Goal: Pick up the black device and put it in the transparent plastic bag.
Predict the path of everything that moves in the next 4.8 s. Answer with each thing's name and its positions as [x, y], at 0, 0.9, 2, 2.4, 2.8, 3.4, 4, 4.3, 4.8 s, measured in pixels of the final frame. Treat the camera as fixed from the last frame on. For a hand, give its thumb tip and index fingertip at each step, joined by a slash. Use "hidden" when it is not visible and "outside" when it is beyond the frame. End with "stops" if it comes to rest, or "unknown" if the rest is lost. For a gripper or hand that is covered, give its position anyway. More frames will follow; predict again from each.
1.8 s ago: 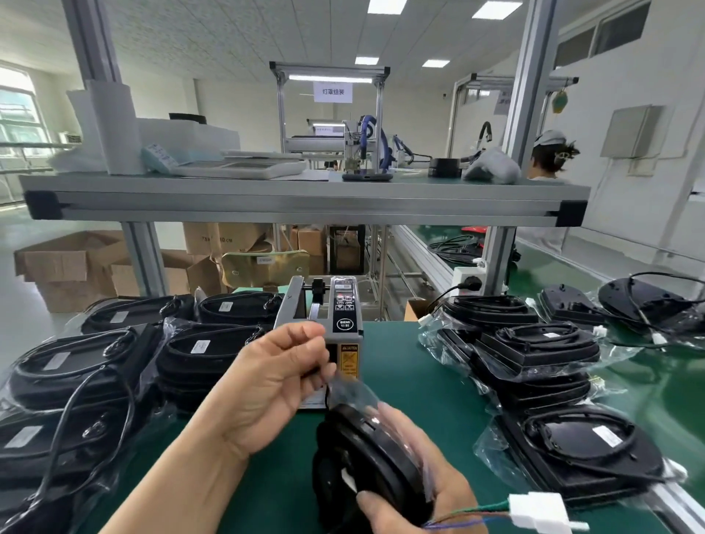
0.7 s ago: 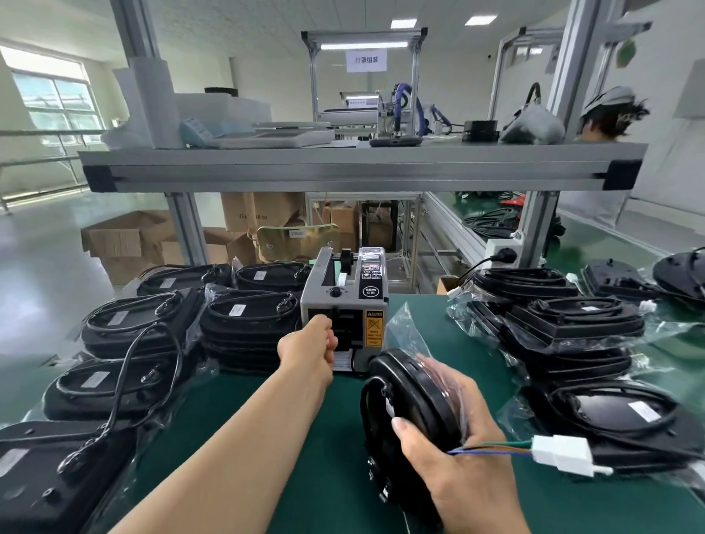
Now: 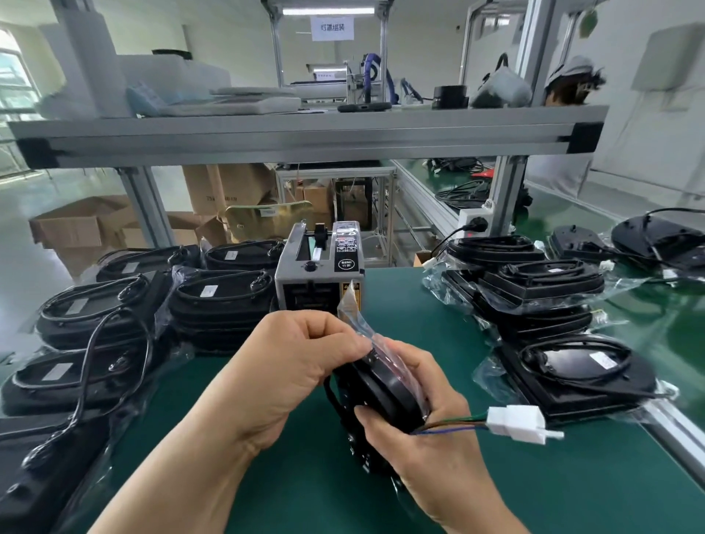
black device with cable and clear plastic wrap: [378, 402] [377, 401] [377, 401] [376, 398] [368, 392] [392, 410] stops
left hand: [371, 344]/[365, 357] [369, 345]/[361, 358] [373, 350]/[352, 334] [386, 363]/[357, 331] [407, 455]/[371, 330] [443, 507]/[417, 418] [439, 513]/[417, 426] [408, 446]/[393, 393] [314, 298]/[319, 305]
right hand: [360, 419]/[372, 350] [361, 418]/[373, 349] [355, 431]/[378, 347] [350, 423]/[357, 357] [423, 431]/[421, 353] [439, 384]/[414, 364] [444, 407]/[444, 413] [410, 420]/[427, 387] [403, 425]/[415, 394]

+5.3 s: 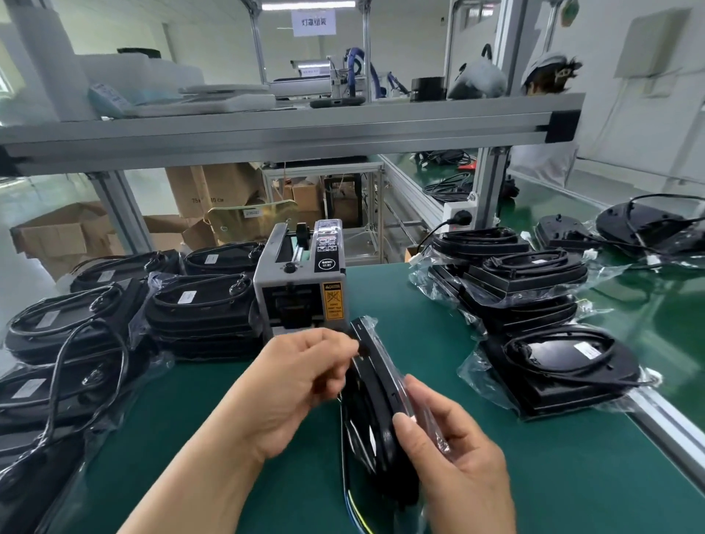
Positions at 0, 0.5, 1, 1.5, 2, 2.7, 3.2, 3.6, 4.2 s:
small piece of black tape: hidden hidden hidden hidden hidden hidden hidden [330, 319] [352, 329]
left hand: [362, 342]/[350, 356] [392, 393]/[383, 403] [394, 391]/[389, 402] [394, 392]/[380, 392] [401, 406]/[372, 375] [294, 319]/[298, 326] [295, 300]/[297, 301] [326, 312]/[320, 319] [351, 321]/[345, 329]
right hand: [387, 429]/[401, 388] [384, 434]/[396, 396] [385, 434]/[400, 384] [389, 442]/[396, 394] [385, 445]/[395, 393] [347, 350]/[362, 365] [350, 346]/[367, 303] [350, 358]/[348, 315] [342, 360]/[352, 314]

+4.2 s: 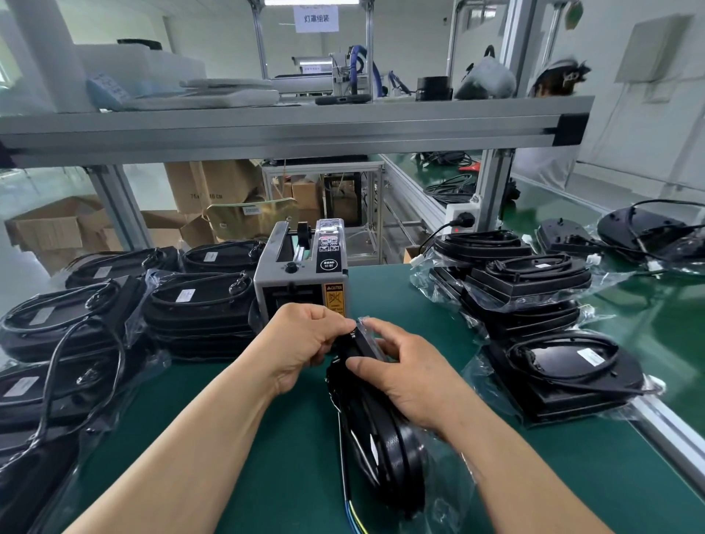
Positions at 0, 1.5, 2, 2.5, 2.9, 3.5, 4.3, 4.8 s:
black device with cable and clear plastic wrap: [378, 418] [378, 420] [379, 405] [390, 408] [378, 413] [411, 385] [408, 392] [401, 394]
small piece of black tape: hidden hidden hidden hidden hidden hidden [331, 315] [381, 383]
left hand: [354, 324]/[347, 332] [362, 330]/[351, 333] [379, 336]/[385, 342] [347, 318]/[345, 303] [387, 321]/[379, 335] [293, 312]/[297, 321] [335, 310]/[317, 321] [396, 384]/[382, 390]
right hand: [344, 363]/[354, 316] [328, 368]/[354, 309] [347, 392]/[388, 292] [358, 426]/[360, 336] [357, 447]/[347, 376] [374, 414]/[393, 349] [372, 442]/[385, 348] [373, 463]/[376, 345]

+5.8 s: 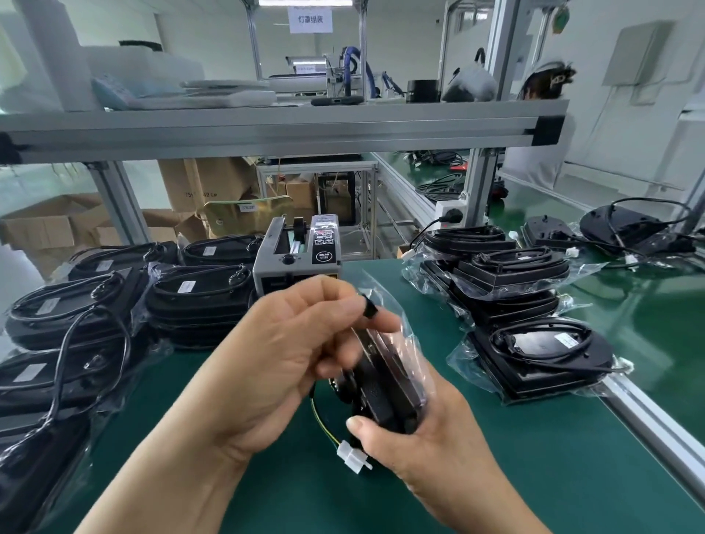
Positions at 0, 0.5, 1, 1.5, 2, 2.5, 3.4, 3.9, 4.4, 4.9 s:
black device with cable and clear plastic wrap: [381, 380] [378, 377] [381, 375] [377, 372] [384, 372] [361, 389] [372, 395] [370, 394] [372, 400] [370, 403]
small piece of black tape: [369, 307] [370, 351] hidden hidden hidden hidden hidden hidden hidden hidden
left hand: [370, 308]/[363, 321] [369, 347]/[369, 354] [373, 345]/[368, 351] [368, 343]/[347, 316] [389, 360]/[389, 324] [381, 411]/[370, 325] [285, 302]/[292, 306] [290, 292]/[286, 292] [388, 386]/[378, 396] [394, 392]/[379, 402]
right hand: [356, 429]/[351, 356] [351, 432]/[355, 333] [349, 432]/[354, 334] [350, 437]/[357, 324] [353, 440]/[364, 354] [372, 465]/[395, 335] [384, 416]/[397, 368] [380, 429]/[390, 371] [399, 418]/[398, 364] [397, 419]/[392, 367]

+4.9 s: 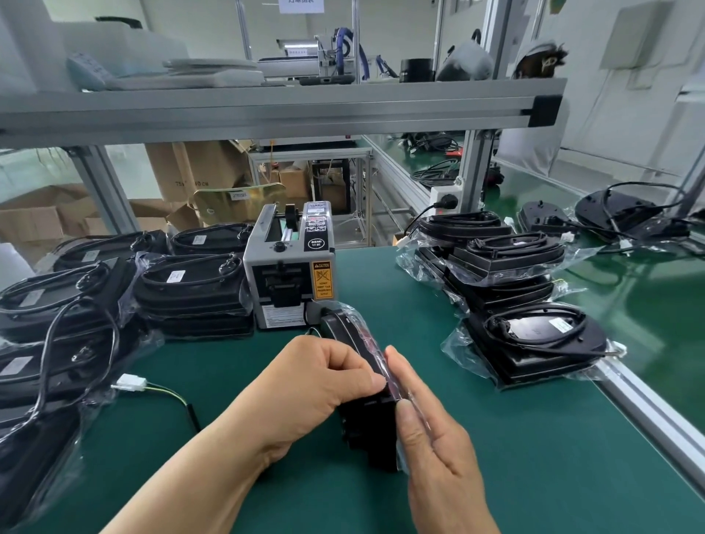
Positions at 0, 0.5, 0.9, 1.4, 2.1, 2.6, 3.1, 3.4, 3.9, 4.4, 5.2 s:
small piece of black tape: hidden hidden hidden hidden hidden [282, 273] [327, 302] [349, 319] [349, 319] hidden hidden
left hand: [388, 379]/[373, 390] [389, 381]/[373, 381] [386, 364]/[361, 355] [402, 397]/[360, 364] [321, 312]/[321, 325] [284, 280]/[284, 283] [326, 298]/[320, 308] [348, 314]/[339, 321] [347, 314]/[339, 320] [349, 315]/[339, 322] [338, 304]/[338, 317]
right hand: [391, 407]/[385, 354] [389, 406]/[381, 354] [393, 407]/[381, 357] [347, 335]/[368, 318] [367, 302]/[378, 311] [362, 301]/[373, 311] [352, 297]/[367, 312] [359, 297]/[368, 312] [359, 299]/[369, 314] [358, 300]/[368, 313] [324, 308]/[356, 315]

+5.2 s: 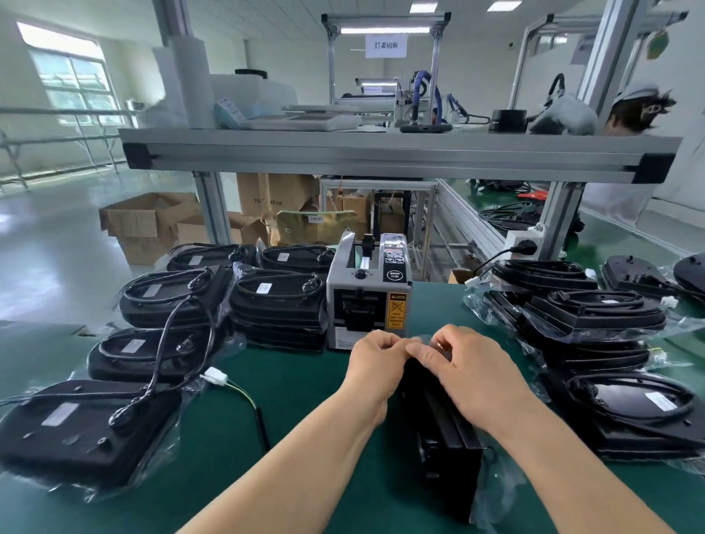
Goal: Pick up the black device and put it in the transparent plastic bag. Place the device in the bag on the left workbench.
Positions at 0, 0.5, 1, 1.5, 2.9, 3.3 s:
black device with cable and clear plastic wrap: [441, 429] [455, 439] [300, 317] [260, 224] [272, 241] [272, 241]
left hand: [413, 337]/[411, 350] [372, 363]/[348, 349] [215, 270]/[253, 290] [229, 217]/[226, 229] [242, 222]/[241, 225] [230, 253]/[235, 246]
right hand: [405, 340]/[432, 351] [426, 421]/[393, 353] [351, 225]/[297, 248] [290, 240]/[306, 221] [253, 267]/[259, 280] [293, 201]/[284, 196]

